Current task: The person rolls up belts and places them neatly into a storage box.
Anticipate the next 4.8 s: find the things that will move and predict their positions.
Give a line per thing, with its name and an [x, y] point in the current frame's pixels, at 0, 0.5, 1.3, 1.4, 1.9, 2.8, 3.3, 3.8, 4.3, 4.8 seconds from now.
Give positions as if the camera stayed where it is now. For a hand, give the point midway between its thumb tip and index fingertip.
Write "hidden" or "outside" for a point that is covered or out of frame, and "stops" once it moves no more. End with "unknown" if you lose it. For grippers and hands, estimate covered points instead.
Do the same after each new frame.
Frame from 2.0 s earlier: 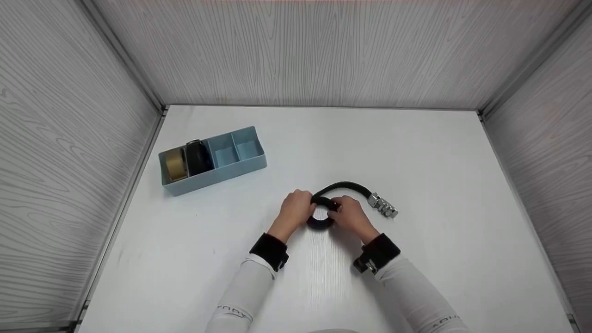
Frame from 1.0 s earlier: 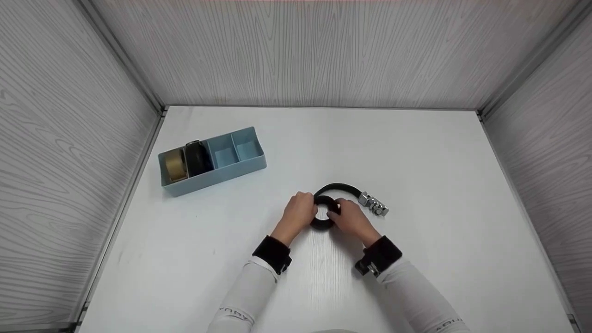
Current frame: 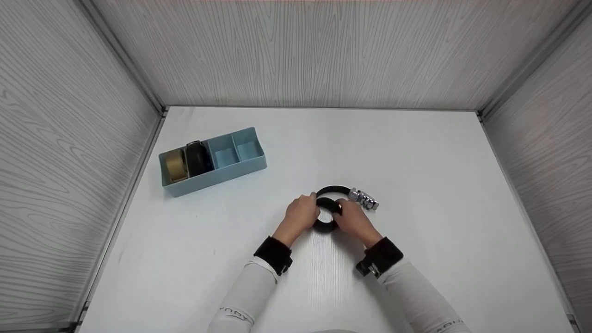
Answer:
black belt with silver buckle: [328, 203] [331, 203] [332, 204] [332, 204] [332, 205] [333, 202] [334, 196] [333, 193] [328, 191] [299, 180]
left hand: [310, 202] [311, 203] [314, 207] [315, 206] [315, 204] [327, 192] [329, 190] [327, 188] [320, 185] [291, 172]
right hand: [330, 205] [333, 206] [336, 208] [336, 208] [337, 213] [335, 195] [334, 187] [334, 185] [331, 184] [325, 191]

